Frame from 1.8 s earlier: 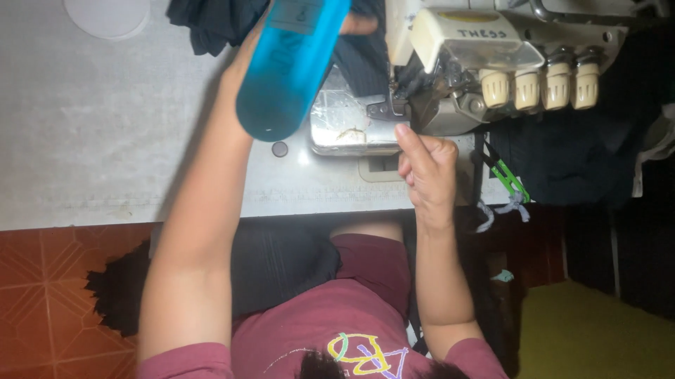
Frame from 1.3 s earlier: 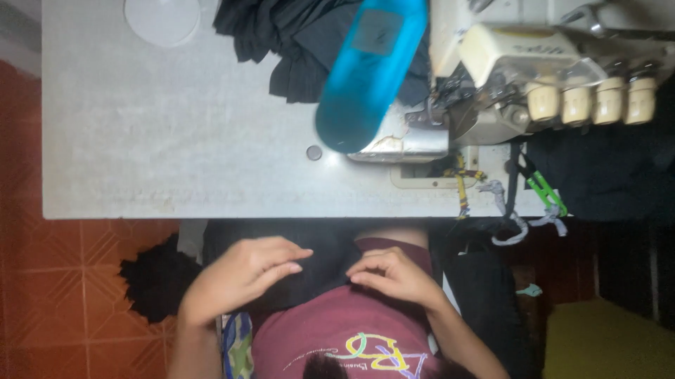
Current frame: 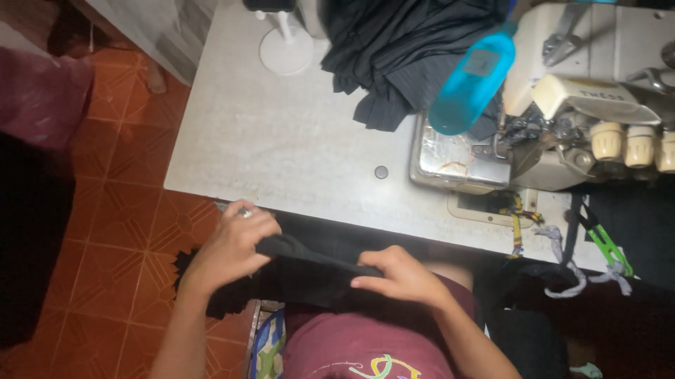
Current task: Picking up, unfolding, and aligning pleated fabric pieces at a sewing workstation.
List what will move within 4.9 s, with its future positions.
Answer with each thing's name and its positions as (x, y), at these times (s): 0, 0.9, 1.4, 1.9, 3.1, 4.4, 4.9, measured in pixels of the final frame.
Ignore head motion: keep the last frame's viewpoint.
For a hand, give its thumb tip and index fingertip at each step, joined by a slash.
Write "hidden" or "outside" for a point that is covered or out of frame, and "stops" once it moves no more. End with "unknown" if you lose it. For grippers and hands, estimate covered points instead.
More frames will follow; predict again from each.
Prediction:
dark pleated fabric piece: (311, 276) (502, 183) (522, 177) (516, 183) (523, 178) (559, 175) (528, 154)
left hand: (280, 254)/(280, 243) (453, 141)/(441, 140) (481, 139)/(481, 133) (473, 150)/(453, 154) (462, 144)/(462, 146) (492, 147)/(502, 138) (502, 80)/(511, 70)
right hand: (352, 283)/(368, 278) (482, 226)/(494, 203) (484, 214)/(478, 206) (472, 228)/(479, 226) (480, 229)/(487, 237) (525, 226)/(527, 223) (498, 230)/(502, 230)

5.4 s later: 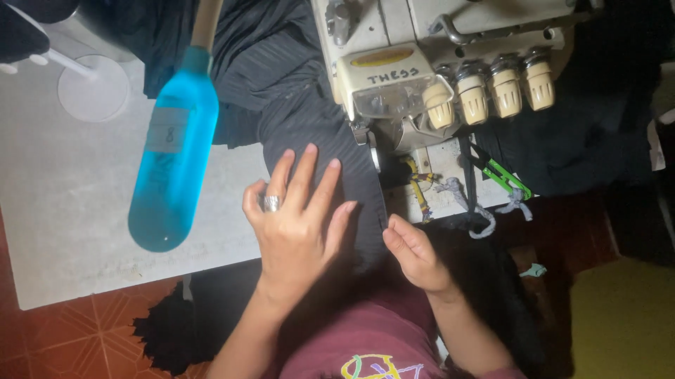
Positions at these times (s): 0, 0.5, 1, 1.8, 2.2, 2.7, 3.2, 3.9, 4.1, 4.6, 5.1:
dark pleated fabric piece: (332, 179) (336, 178) (329, 183) (329, 184) (329, 184) (331, 185) (335, 185) (324, 174) (313, 152) (314, 144) (310, 139)
left hand: (350, 197)/(337, 164) (323, 190)/(326, 184) (387, 287)/(395, 281) (395, 283)/(394, 284) (398, 284)/(395, 288) (402, 297)/(403, 293) (364, 255)/(367, 254) (334, 217)/(362, 211) (313, 196)/(340, 186) (312, 150)/(323, 145) (308, 131)/(321, 132)
right hand: (384, 231)/(387, 244) (377, 231)/(379, 240) (398, 279)/(406, 254) (414, 288)/(401, 261) (415, 289)/(402, 262) (415, 286)/(395, 262) (413, 284)/(420, 297) (397, 249)/(390, 253) (385, 228)/(370, 231) (388, 195)/(373, 194) (391, 185)/(361, 173)

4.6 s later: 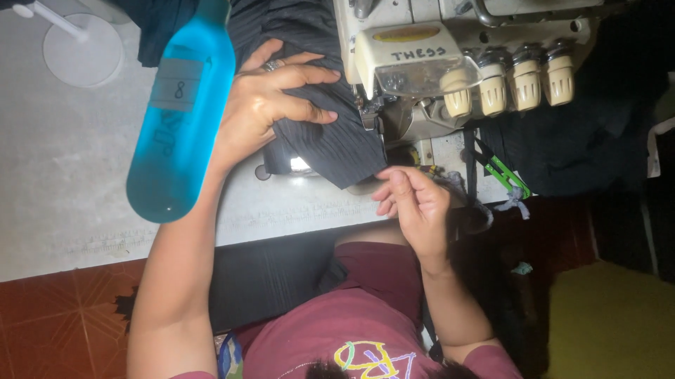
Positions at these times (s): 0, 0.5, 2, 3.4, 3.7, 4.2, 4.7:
dark pleated fabric piece: (322, 121) (318, 115) (270, 74) stops
dark pleated fabric piece: (272, 279) (272, 279) (272, 279) (351, 187) (349, 192) (349, 186) (352, 194)
left hand: (321, 126)/(333, 121) (318, 105)/(331, 108) (210, 259)/(209, 266) (329, 140)/(313, 132) (328, 143)/(314, 144) (319, 141)/(305, 158) (313, 150)/(343, 142)
right hand: (397, 178)/(380, 177) (402, 167)/(373, 152) (263, 319)/(255, 325) (385, 230)/(395, 209) (387, 223)/(390, 214) (383, 225)/(395, 223) (383, 220)/(391, 202)

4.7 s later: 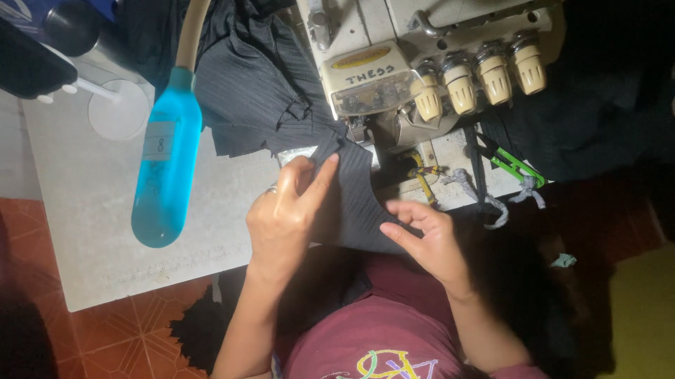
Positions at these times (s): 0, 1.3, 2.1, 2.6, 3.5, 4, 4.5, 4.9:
dark pleated fabric piece: (348, 205) (320, 173) (329, 184) (334, 178) (320, 174) (310, 142) (278, 129) (257, 120)
left hand: (303, 171)/(328, 160) (271, 31)/(270, 37) (396, 271)/(399, 264) (416, 279)/(416, 259) (343, 219)/(362, 213) (313, 156)/(336, 142) unknown
right hand: (385, 226)/(391, 209) (365, 199)/(379, 194) (404, 263)/(406, 238) (438, 255)/(415, 241) (389, 240)/(385, 251) (367, 176)/(373, 205) (354, 151)/(370, 185) (350, 277)/(358, 289)

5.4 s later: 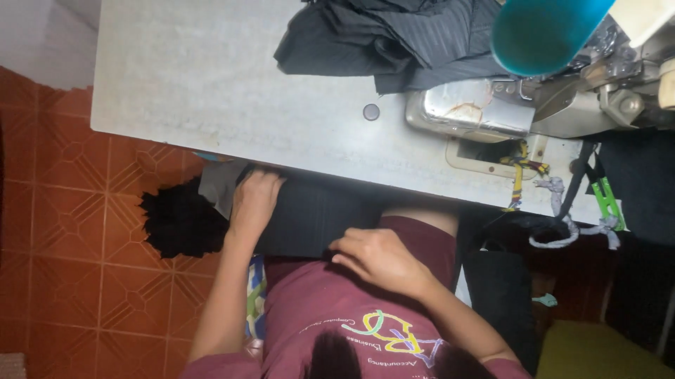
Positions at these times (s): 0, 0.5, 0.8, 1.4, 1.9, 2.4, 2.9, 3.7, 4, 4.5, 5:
dark pleated fabric piece: (311, 216) (300, 216) (298, 225) (463, 162) (474, 146) (476, 147) (474, 145) (490, 157) (493, 152) (491, 154) (497, 151)
left hand: (279, 183)/(276, 184) (283, 186)/(280, 193) (274, 219)/(278, 206) (503, 105)/(519, 97) (494, 99)/(478, 93) (490, 84)/(491, 92) (503, 96)/(488, 96) (510, 115)/(495, 110) (503, 105)/(503, 111) (503, 103)/(507, 106) (509, 91)/(508, 96)
right hand: (334, 259)/(337, 255) (319, 224)/(317, 211) (300, 219)/(305, 212) (478, 217)/(496, 218) (512, 194)/(518, 196) (516, 194)/(521, 195) (507, 191)/(509, 194) (550, 181)/(550, 190) (556, 182)/(554, 191) (545, 186)/(552, 192) (554, 177)/(565, 183)

